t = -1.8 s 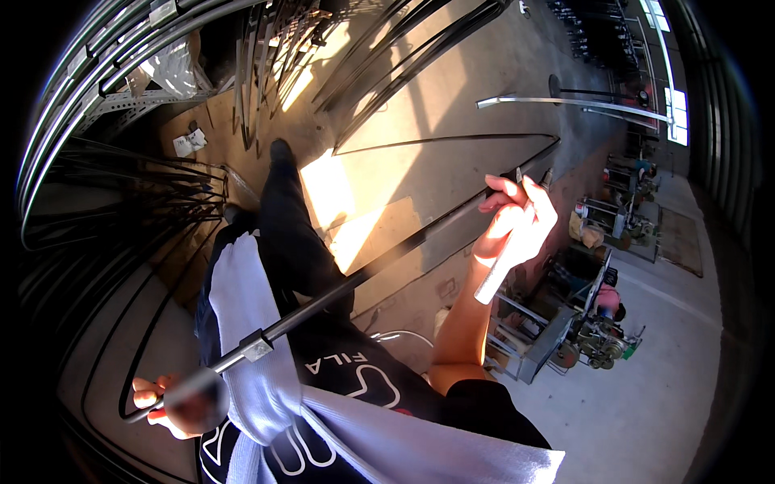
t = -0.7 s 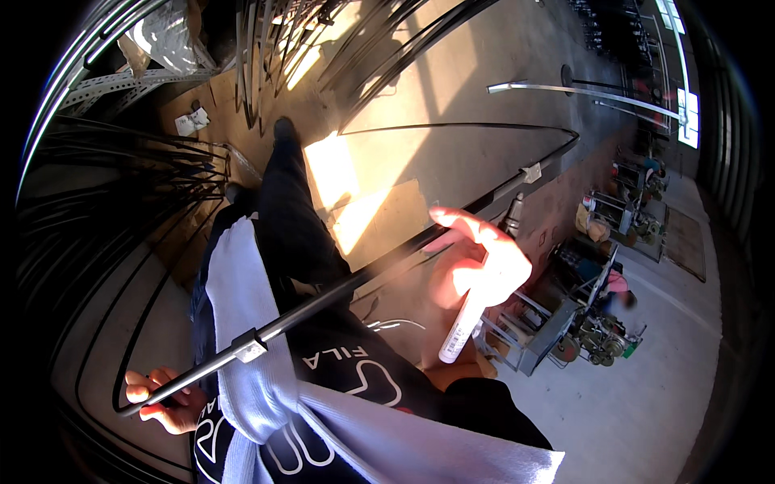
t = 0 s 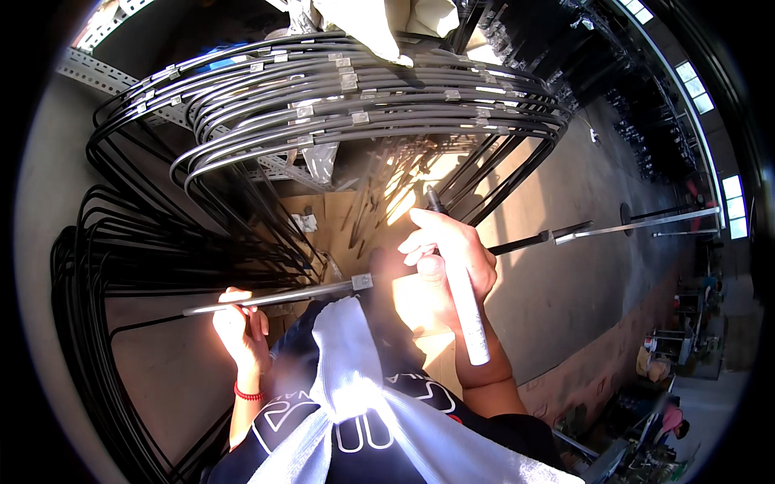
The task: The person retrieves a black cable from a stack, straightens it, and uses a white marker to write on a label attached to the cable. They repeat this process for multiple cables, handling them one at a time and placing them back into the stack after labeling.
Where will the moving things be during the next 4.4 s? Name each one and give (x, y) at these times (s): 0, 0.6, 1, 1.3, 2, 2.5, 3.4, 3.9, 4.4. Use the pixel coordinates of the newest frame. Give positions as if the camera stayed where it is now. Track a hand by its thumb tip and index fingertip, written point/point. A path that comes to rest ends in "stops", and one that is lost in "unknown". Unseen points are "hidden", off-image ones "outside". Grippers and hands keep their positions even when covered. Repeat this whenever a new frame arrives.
white marker with black tip: (460, 284) (484, 280) (467, 245) (448, 217) (480, 170) (437, 153) (406, 126) (403, 128) (410, 125)
black U-shaped rod with metal clips: (430, 266) (397, 146) (384, 139) stops
left hand: (232, 306)/(248, 296) (225, 181)/(241, 184) (301, 220)/(314, 199) (353, 232)/(341, 206) (364, 113)/(349, 96) (324, 99)/(314, 98) (291, 137)/(295, 118) (290, 137)/(293, 120) unknown
right hand: (412, 256)/(421, 214) (471, 260)/(457, 213) (448, 220)/(447, 224) (439, 195)/(436, 209) (463, 165)/(470, 161) (426, 143)/(432, 142) (376, 117)/(385, 108) stops

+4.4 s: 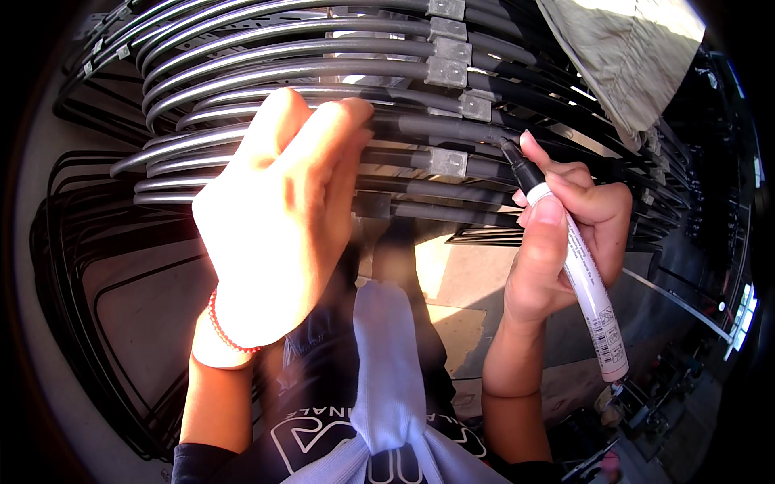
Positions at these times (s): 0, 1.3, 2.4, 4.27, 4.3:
white marker with black tip: (575, 254) (573, 275) (639, 272) (339, 274) (360, 314)
black U-shaped rod with metal clips: hidden (504, 137) (480, 134) (481, 133) (478, 141)
right hand: (523, 192)/(545, 182) (524, 214)/(547, 216) (640, 241)/(622, 219) (554, 167)/(552, 133) (554, 173)/(551, 141)

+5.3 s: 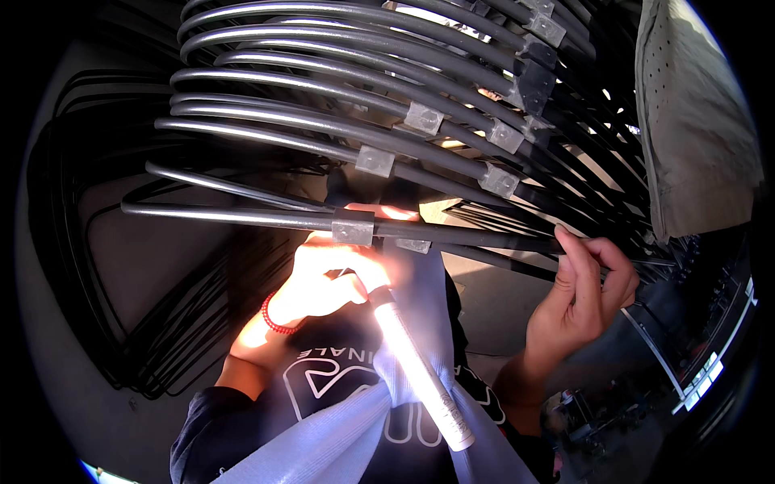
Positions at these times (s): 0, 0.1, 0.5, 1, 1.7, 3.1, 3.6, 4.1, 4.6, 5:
white marker with black tip: (409, 358) (415, 377) (378, 415) (367, 421) (353, 368) (319, 292) (255, 309) (279, 307) (273, 294) (270, 285)
black U-shaped rod with metal clips: (478, 255) (480, 270) (484, 319) (462, 316) (493, 250) (531, 206) (475, 317) (448, 312) (457, 290) (461, 280)
black U-shaped rod with metal clips: (472, 237) (481, 243) (522, 277) (494, 198) (530, 201) stops
left hand: (378, 284)/(386, 278) (376, 298)/(378, 295) (326, 334)/(353, 323) (333, 325)/(348, 301) (289, 316)/(311, 310) (293, 209)/(304, 235) (195, 265)/(218, 225) (214, 250)/(229, 254) (212, 239)/(236, 248) (215, 231)/(235, 240)
right hand: (568, 247)/(568, 227) (573, 254)/(572, 234) (562, 287)/(565, 263) (547, 275)/(581, 231) (431, 262)/(454, 235) (469, 214)/(499, 199) (408, 310)/(428, 300) (397, 310)/(415, 327) (406, 287)/(422, 286) (421, 282)/(435, 278)

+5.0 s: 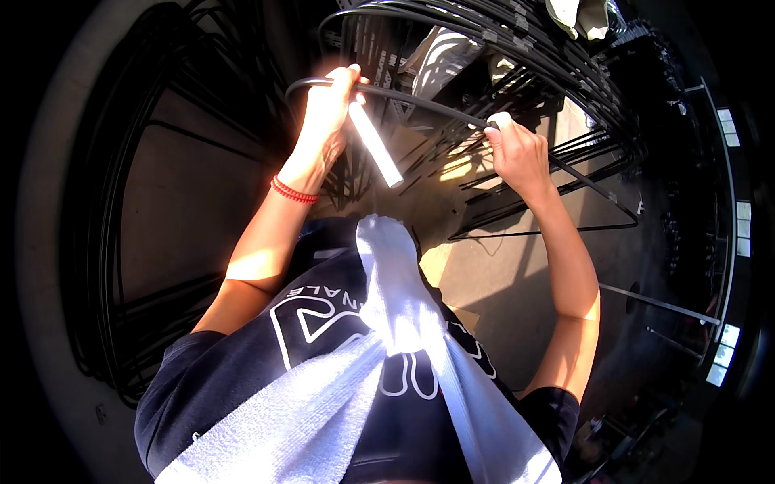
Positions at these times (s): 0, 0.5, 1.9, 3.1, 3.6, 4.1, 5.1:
white marker with black tip: (373, 140) (378, 164) (384, 169) (352, 212) (333, 262) (287, 247) (455, 356)
black U-shaped rod with metal clips: (515, 137) (503, 156) (515, 161) (483, 205) (485, 282) (486, 287) (637, 400)
left hand: (357, 66)/(366, 81) (360, 82)/(363, 100) (352, 90)/(355, 108) (313, 154)/(310, 177) (265, 179)/(277, 208) (258, 167)/(260, 195) (508, 314)/(503, 295)
right hand: (494, 124)/(501, 123) (489, 134)/(495, 168) (514, 155)/(487, 169) (499, 224)/(498, 221) (521, 300)/(501, 275) (529, 277)/(515, 257) (637, 424)/(638, 410)

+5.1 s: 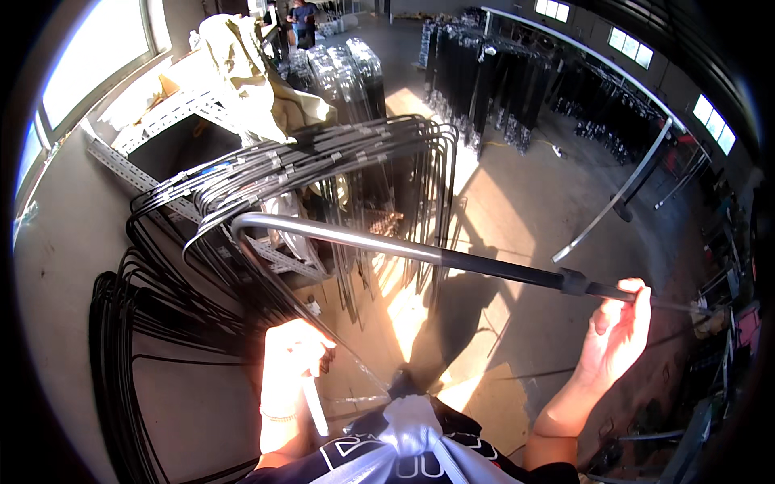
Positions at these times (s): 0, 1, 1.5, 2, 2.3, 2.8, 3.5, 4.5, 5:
white marker with black tip: (312, 399) (522, 200) (479, 126) (438, 77) (406, 60) (383, 43) (359, 36) (349, 27) (343, 13)
black U-shaped rod with metal clips: (581, 286) (614, 111) (521, 42) (457, 23) (425, 18) (403, 9) (385, 6) (356, 10) (337, 11)
left hand: (322, 346)/(326, 337) (513, 168)/(513, 171) (466, 110)/(467, 111) (423, 68)/(424, 71) (397, 53)/(398, 56) (374, 38)/(376, 40) (353, 34)/(355, 35) (345, 25)/(346, 26) (341, 9)/(343, 10)
right hand: (649, 289)/(629, 282) (618, 105)/(609, 103) (518, 38)/(514, 37) (448, 18)/(447, 17) (416, 14)/(415, 14) (397, 7)/(396, 7) (382, 4)/(382, 4) (352, 9)/(353, 9) (330, 12)/(331, 12)

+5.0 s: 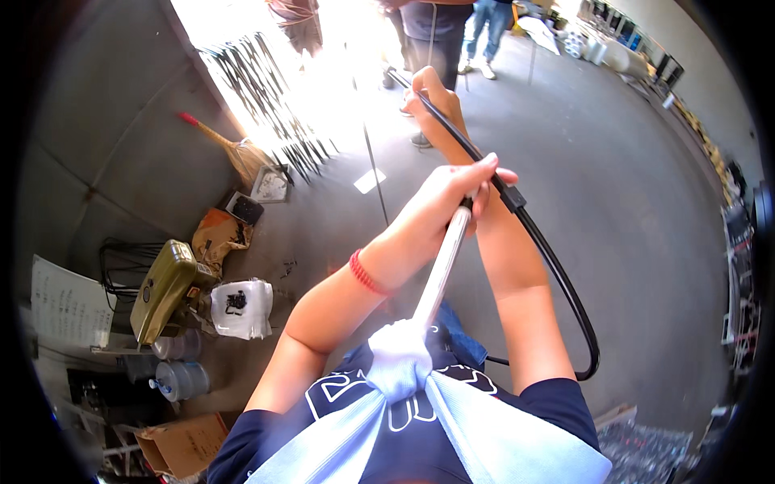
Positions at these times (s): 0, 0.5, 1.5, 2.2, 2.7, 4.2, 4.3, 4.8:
white marker with black tip: (444, 260) (346, 35) (246, 68) (247, 68) (240, 106) outside outside (228, 374)
black U-shaped rod with metal clips: (460, 139) (366, 11) (265, 43) (267, 47) (258, 48) hidden hidden hidden
left hand: (495, 155)/(506, 186) (367, 11)/(364, 18) (264, 52)/(264, 60) (269, 49)/(270, 60) (228, 85)/(233, 94) (452, 359)/(450, 355) (441, 373)/(439, 368) (406, 480)/(408, 475)
right hand: (408, 90)/(418, 85) (491, 98)/(482, 97) (291, 61)/(278, 47) (270, 64)/(268, 77) (248, 77)/(247, 84) outside outside (219, 364)/(226, 368)

